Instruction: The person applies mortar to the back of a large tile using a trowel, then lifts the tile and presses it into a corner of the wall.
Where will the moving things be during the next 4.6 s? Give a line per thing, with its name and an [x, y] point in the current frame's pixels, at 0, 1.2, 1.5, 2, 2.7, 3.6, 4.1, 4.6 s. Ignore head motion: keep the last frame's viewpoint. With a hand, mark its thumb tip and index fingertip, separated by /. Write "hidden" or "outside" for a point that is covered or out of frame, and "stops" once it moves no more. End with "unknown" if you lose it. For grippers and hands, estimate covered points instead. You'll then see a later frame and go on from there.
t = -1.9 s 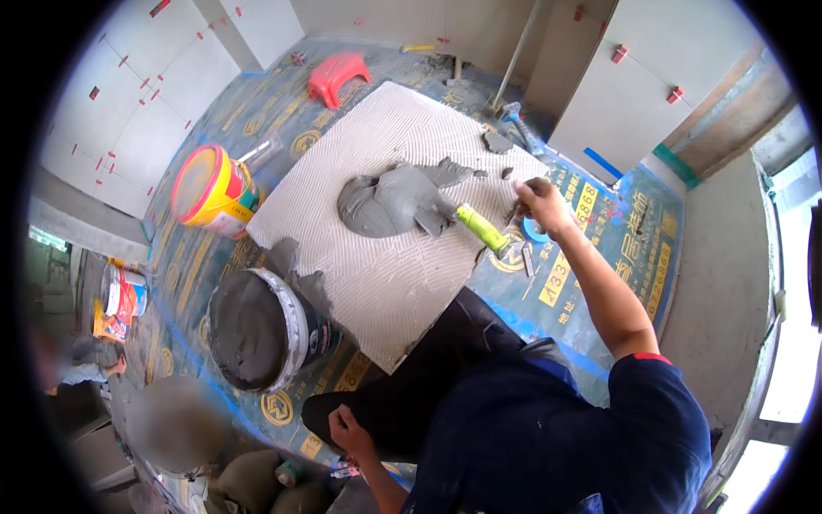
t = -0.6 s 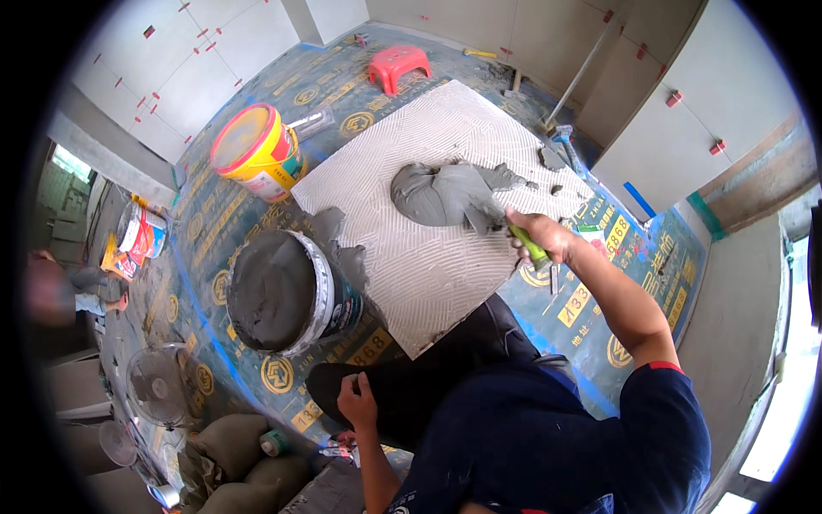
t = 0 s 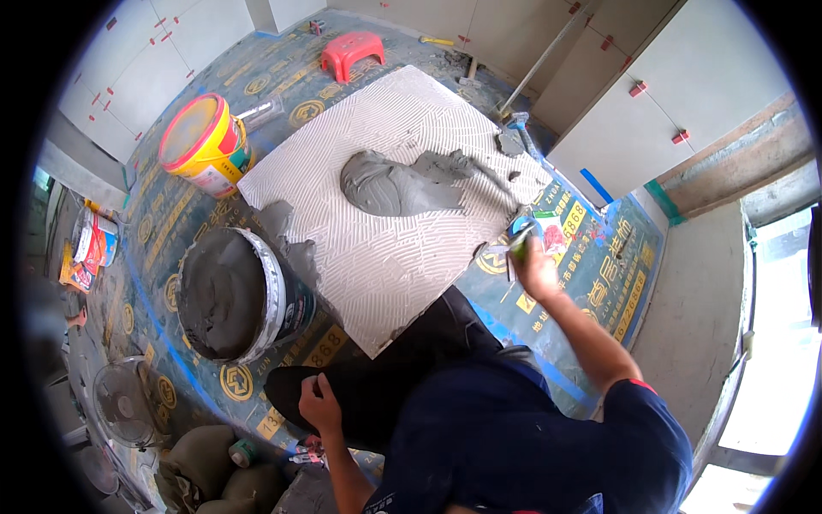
trowel with green handle: [511, 203] [532, 256] [526, 189] [224, 207] hidden [219, 253] [425, 99] [322, 85]
left hand: [321, 376]/[318, 379] [327, 389]/[318, 385] [282, 409]/[285, 409] outside outside outside unknown
right hand: [510, 256]/[526, 244] [562, 280]/[556, 298] [562, 223]/[560, 244] [237, 232]/[241, 206] [247, 293]/[255, 292] [229, 277]/[235, 275] [441, 136]/[453, 120] [309, 136]/[359, 110]

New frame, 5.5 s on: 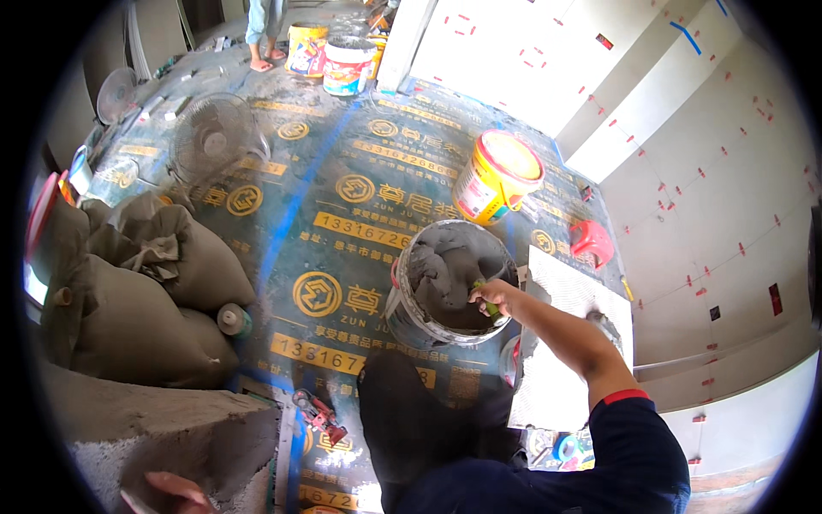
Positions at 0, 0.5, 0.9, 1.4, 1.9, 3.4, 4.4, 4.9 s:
trowel with green handle: [470, 280] [451, 269] [461, 264] [599, 322] [606, 348] [456, 275] [536, 261] [617, 360]
right hand: [465, 300]/[471, 298] [449, 284]/[454, 286] [467, 287]/[469, 293] [602, 342]/[596, 345] [598, 375]/[605, 374] [464, 276]/[478, 281] [557, 263]/[549, 273] [611, 383]/[619, 390]

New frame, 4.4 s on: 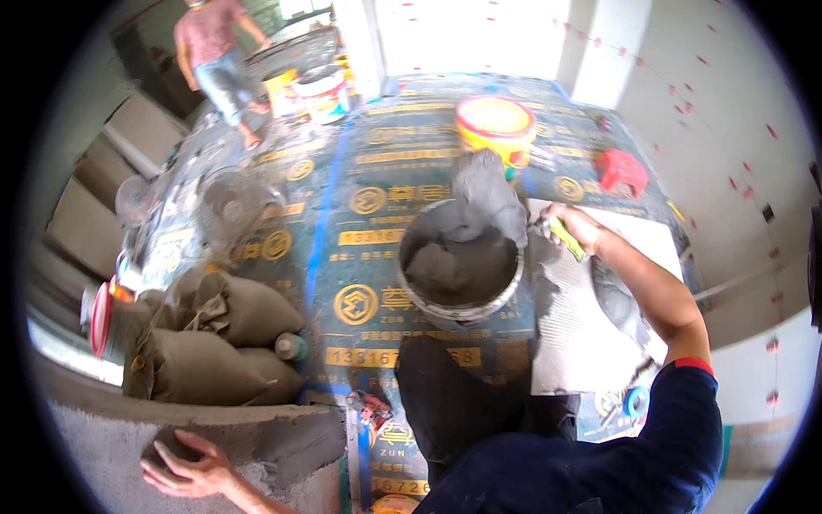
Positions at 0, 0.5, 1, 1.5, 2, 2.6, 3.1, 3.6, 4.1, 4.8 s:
trowel with green handle: [521, 216] [656, 298] [674, 332] [599, 379] [611, 436] [645, 421] [649, 311] [643, 290] [647, 315] [670, 263]
left hand: [169, 437]/[151, 447] [273, 383]/[258, 373] [414, 355]/[411, 355] [427, 357]/[418, 359] [429, 355]/[422, 357] [431, 360]/[422, 361] [443, 353]/[437, 354] [436, 364]/[430, 365] [423, 400]/[416, 406] [491, 369]/[484, 375]
right hand: [544, 211]/[541, 223] [652, 326]/[667, 332] [652, 368]/[663, 376] [587, 400]/[590, 395] [596, 444]/[601, 441] [646, 438]/[633, 447] [663, 311]/[657, 332] [651, 313]/[663, 304] [663, 320]/[670, 325] [679, 279]/[688, 278]

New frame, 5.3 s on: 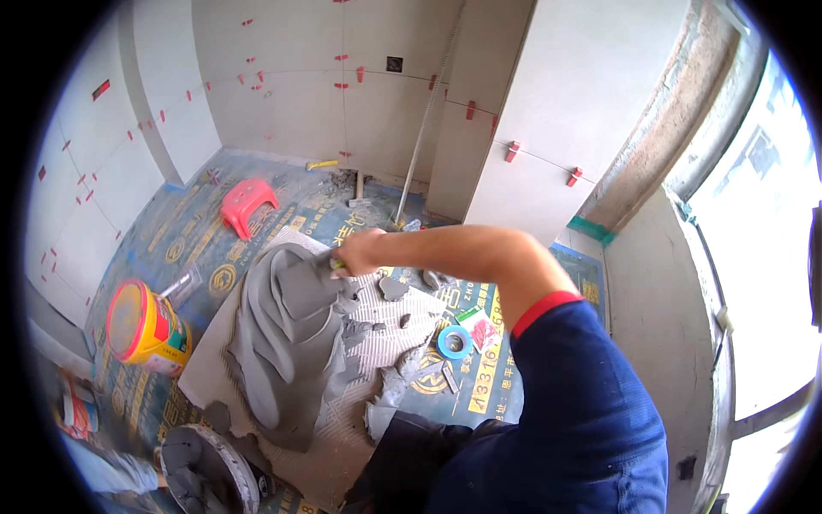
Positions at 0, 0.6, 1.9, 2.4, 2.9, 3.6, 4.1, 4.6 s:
trowel with green handle: [321, 276] [315, 253] [293, 223] [270, 246] [260, 223] [299, 220] [267, 338] [245, 351]
left hand: outside outside outside outside [233, 510]/[228, 511] outside [233, 504]/[229, 503] [243, 504]/[240, 506]
right hand: [329, 281]/[346, 266] [332, 261]/[351, 246] [306, 219]/[318, 210] [275, 235]/[286, 224] [265, 220]/[272, 210] [297, 209]/[316, 221] [263, 317]/[287, 328] [263, 345]/[256, 316]

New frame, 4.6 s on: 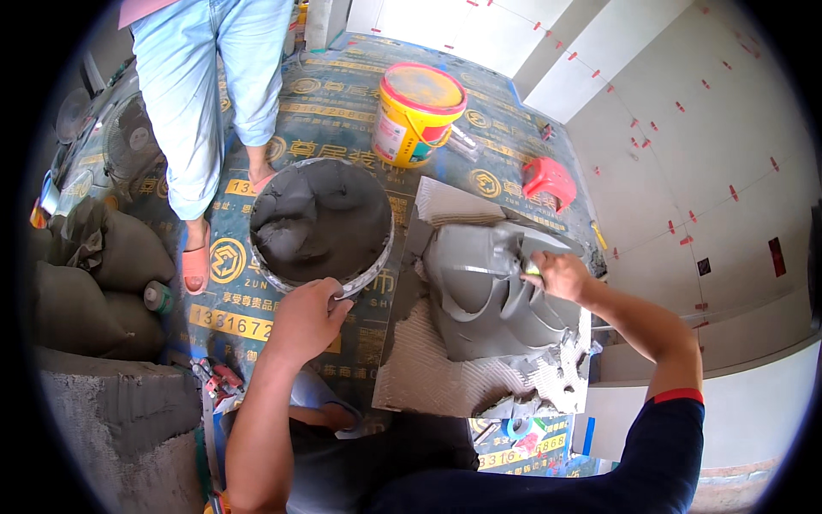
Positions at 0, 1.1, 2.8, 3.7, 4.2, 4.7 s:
trowel with green handle: [503, 260] [518, 353] [500, 261] [560, 223] [465, 197] [499, 234]
left hand: [345, 304]/[336, 300] [361, 270]/[354, 265] [375, 287]/[366, 280] [354, 266]/[350, 263] [344, 266]/[340, 263] [360, 258]/[353, 258]
right hand: [523, 279]/[542, 264] [538, 370]/[546, 369] [523, 249]/[525, 278] [574, 233]/[577, 240] [489, 187]/[494, 194] [521, 222]/[523, 241]

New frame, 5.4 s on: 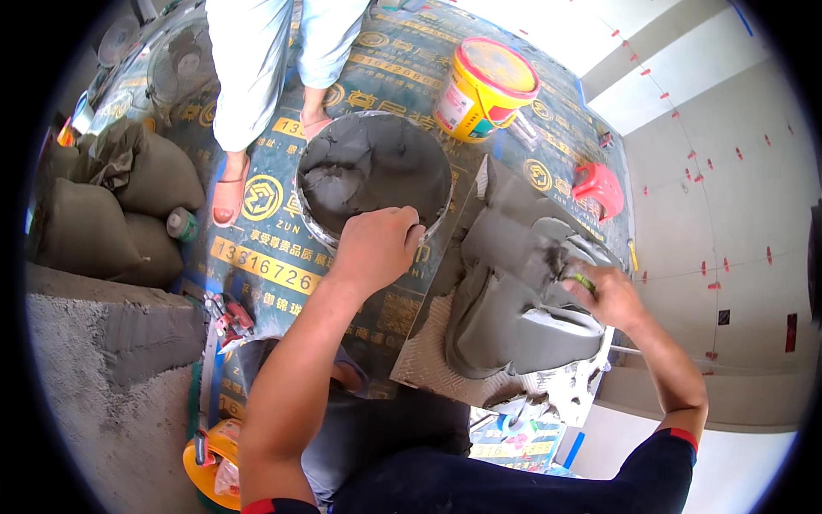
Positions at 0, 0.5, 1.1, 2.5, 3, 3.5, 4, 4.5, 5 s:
trowel with green handle: [545, 265] [508, 150] [548, 177] [546, 374] [565, 390] [595, 402] [486, 400] [509, 376] [465, 417]
left hand: [418, 229]/[409, 229] [407, 227]/[396, 228] [418, 222]/[409, 222] [429, 214]/[418, 210] [435, 225]/[425, 218] [447, 224]/[438, 218] [440, 232]/[431, 227] [421, 232]/[410, 227] [413, 267]/[400, 259]
right hand: [569, 285]/[575, 261] [527, 160]/[537, 148] [557, 188]/[568, 188] [574, 384]/[573, 379] [589, 395]/[573, 405] [600, 417]/[597, 423] [509, 415]/[514, 420] [545, 375]/[533, 381] [482, 444]/[494, 425]

